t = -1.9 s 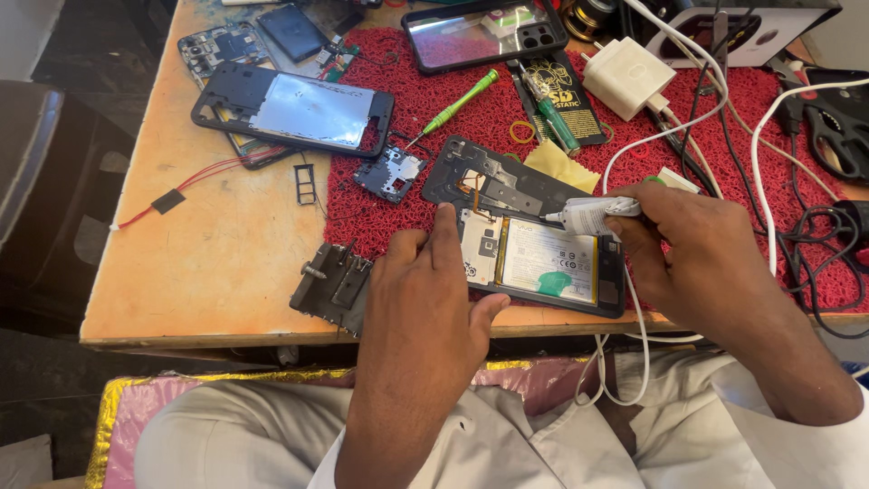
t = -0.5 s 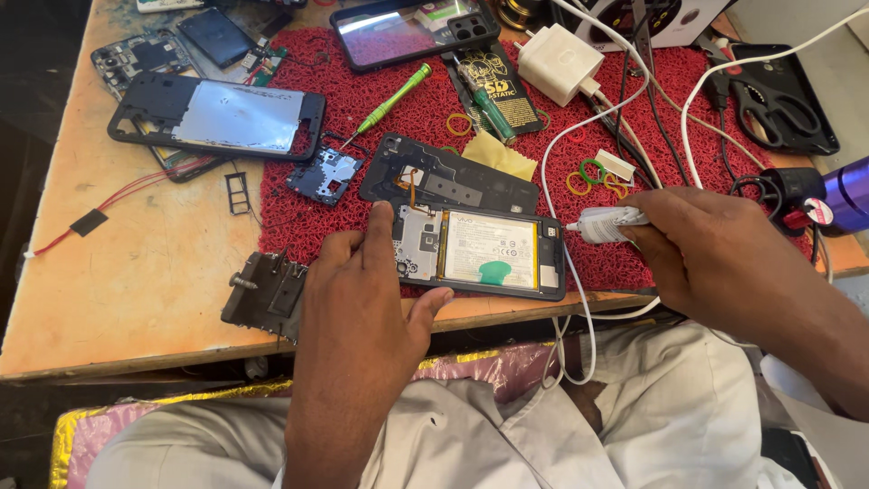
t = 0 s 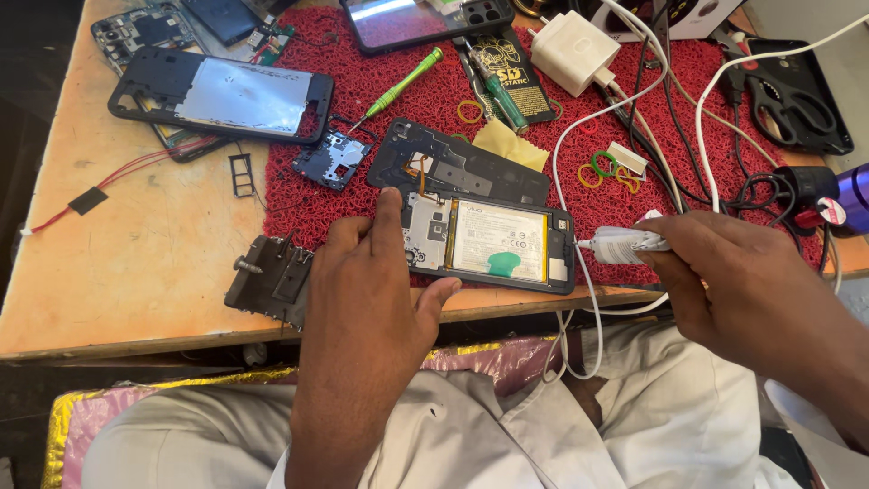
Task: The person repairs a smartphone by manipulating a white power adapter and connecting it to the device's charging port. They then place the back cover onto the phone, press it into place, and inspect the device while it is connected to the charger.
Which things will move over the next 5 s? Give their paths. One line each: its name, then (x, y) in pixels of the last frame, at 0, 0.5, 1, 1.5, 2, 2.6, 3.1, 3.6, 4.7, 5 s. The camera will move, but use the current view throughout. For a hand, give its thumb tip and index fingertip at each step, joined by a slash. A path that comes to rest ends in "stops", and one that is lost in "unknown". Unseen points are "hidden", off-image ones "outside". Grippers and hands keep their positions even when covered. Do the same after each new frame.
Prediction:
white glue tube: (623, 244) (626, 276) (632, 291) (612, 291) (573, 282) (534, 270) (517, 242) (457, 197) (440, 206) (437, 219)
left hand: (455, 286)/(382, 191) (455, 286)/(379, 193) (455, 286)/(379, 194) (454, 288)/(382, 194) (448, 290)/(378, 193) (428, 295)/(371, 194) (425, 299)/(358, 190) (408, 295)/(327, 167) (399, 292)/(317, 165) (401, 292)/(318, 168)
right hand: (645, 259)/(648, 239) (660, 294)/(654, 266) (661, 308)/(659, 276) (639, 304)/(635, 283) (603, 289)/(595, 264) (560, 278)/(554, 253) (535, 258)/(528, 237) (475, 207)/(487, 204) (461, 212)/(466, 202) (461, 228)/(462, 213)

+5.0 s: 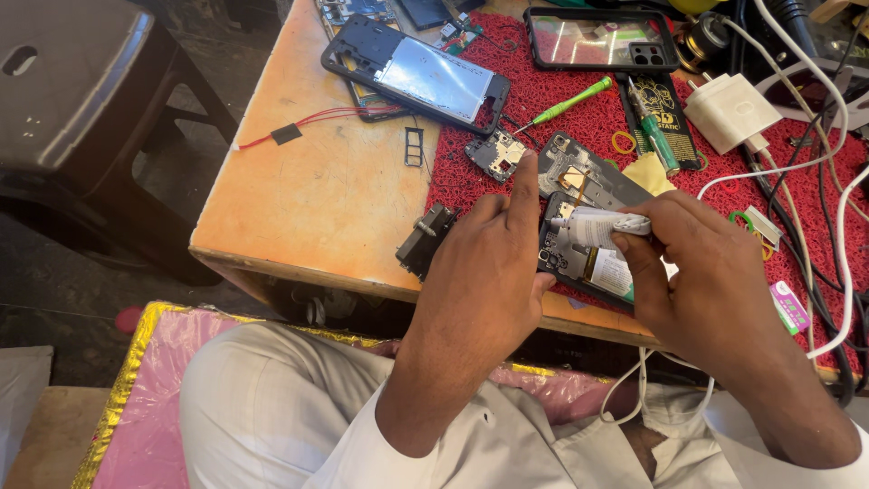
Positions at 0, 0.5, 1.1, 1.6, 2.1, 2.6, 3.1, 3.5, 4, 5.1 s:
white glue tube: (600, 227) (592, 250) (588, 267) (603, 278) (613, 283) (628, 289) (644, 296) (659, 305) (693, 317) (738, 344)
right hand: (623, 241)/(629, 227) (618, 265)/(620, 247) (617, 285)/(614, 265) (629, 298)/(628, 278) (641, 304)/(640, 280) (656, 309)/(657, 285) (671, 315)/(671, 291) (695, 327)/(685, 294) (725, 339)/(733, 319) (776, 371)/(770, 339)

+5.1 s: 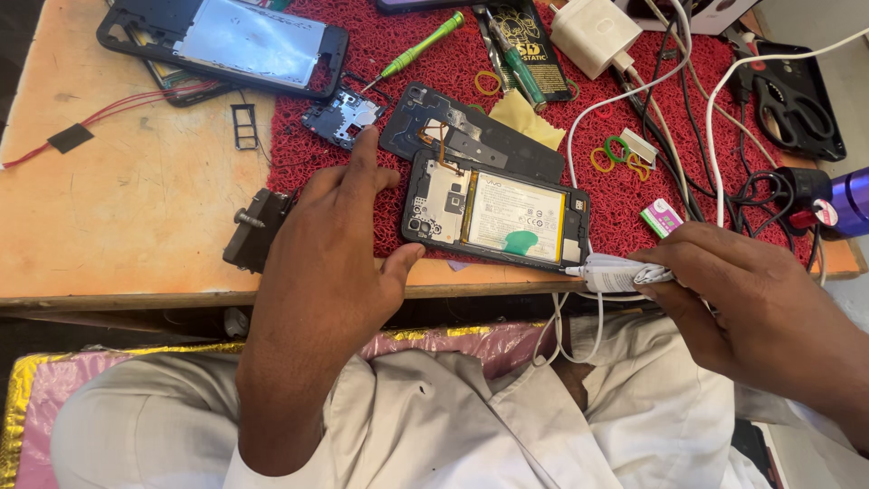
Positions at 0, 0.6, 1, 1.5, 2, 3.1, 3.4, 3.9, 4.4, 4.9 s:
white glue tube: (619, 274) (637, 273) (641, 262) (641, 239) (640, 215) (624, 189) (611, 184) (594, 181) (574, 175) (551, 170)
right hand: (654, 294)/(645, 264) (671, 293)/(670, 269) (667, 281)/(671, 255) (669, 256)/(668, 228) (665, 232)/(667, 206) (646, 198)/(654, 184) (633, 196)/(641, 181) (619, 191)/(638, 180) (600, 185)/(612, 175) (576, 180)/(590, 166)

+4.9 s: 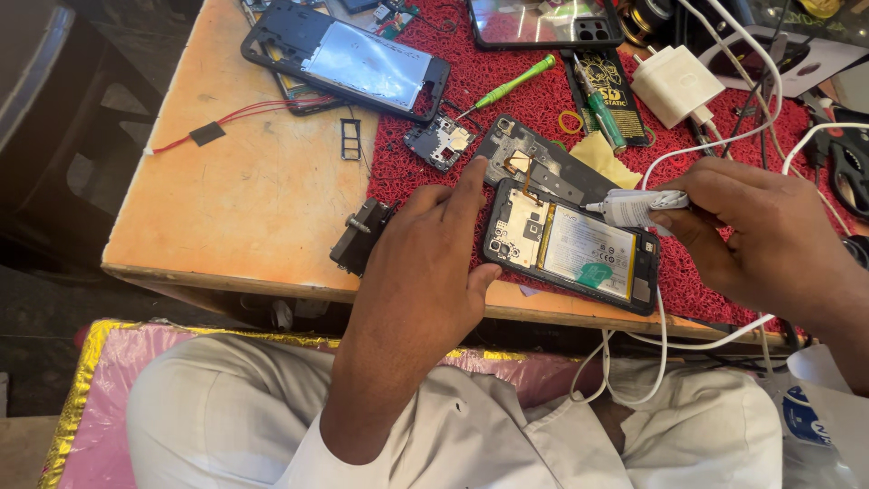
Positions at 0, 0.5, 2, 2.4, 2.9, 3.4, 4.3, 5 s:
white glue tube: (638, 206) (629, 207) (573, 180) (567, 180) (765, 182) (702, 245) (694, 241) (707, 249)
right hand: (663, 219)/(679, 207) (653, 218)/(668, 204) (594, 192)/(607, 179) (587, 191)/(594, 171) (788, 196)/(773, 194) (731, 261)/(741, 259) (719, 258)/(754, 262) (739, 264)/(757, 257)

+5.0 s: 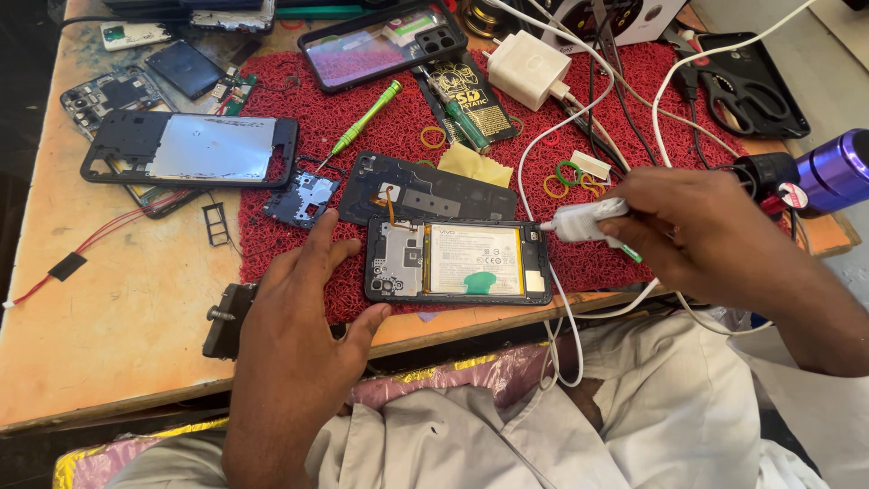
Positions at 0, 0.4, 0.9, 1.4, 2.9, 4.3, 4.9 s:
white glue tube: (584, 220) (763, 129) (544, 111) (559, 127) stops
black phone back cover: (428, 194) (428, 194) (428, 194) (433, 193) (429, 184) (443, 247) (443, 253)
right hand: (610, 229)/(623, 218) (700, 202)/(701, 192) (535, 150)/(532, 123) (460, 199)/(467, 189) (460, 183)/(466, 181) (471, 298)/(439, 225) (463, 305)/(437, 231)

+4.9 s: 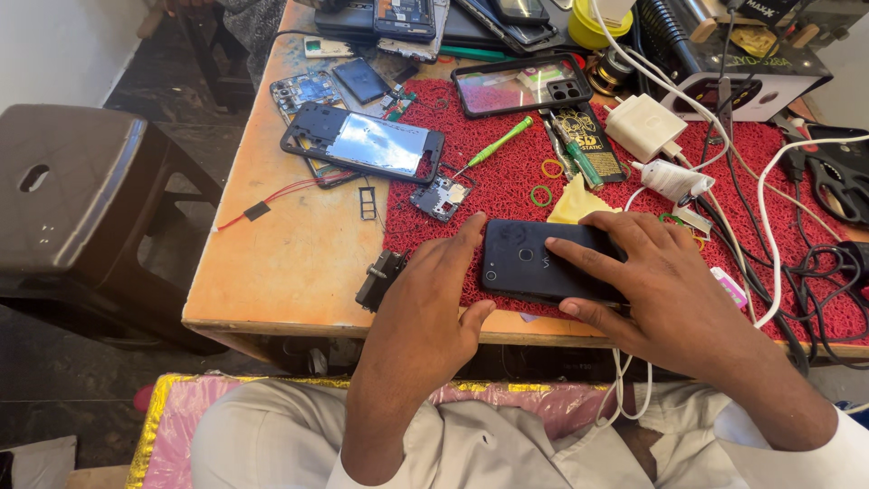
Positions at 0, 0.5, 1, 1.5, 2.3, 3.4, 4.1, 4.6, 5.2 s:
black smartphone body with white battery: (559, 265) (559, 265) (559, 265) (559, 265) (559, 265) (559, 265) (565, 274) (591, 311) (621, 377)
black phone back cover: (559, 262) (558, 264) (557, 265) (556, 267) (562, 266) (582, 266) (574, 274) (608, 313) (652, 383)
left hand: (490, 307)/(476, 212) (486, 311)/(488, 221) (485, 313)/(488, 227) (484, 314)/(496, 232) (486, 312)/(499, 239) (528, 316)/(533, 276) (476, 273)/(464, 247) (577, 348)/(580, 320) (611, 430)/(607, 385)
right hand: (566, 312)/(555, 244) (564, 316)/(550, 248) (562, 318)/(551, 251) (560, 319)/(551, 253) (561, 313)/(546, 251) (633, 333)/(639, 308) (595, 336)/(604, 223) (589, 387)/(693, 282) (701, 480)/(701, 431)

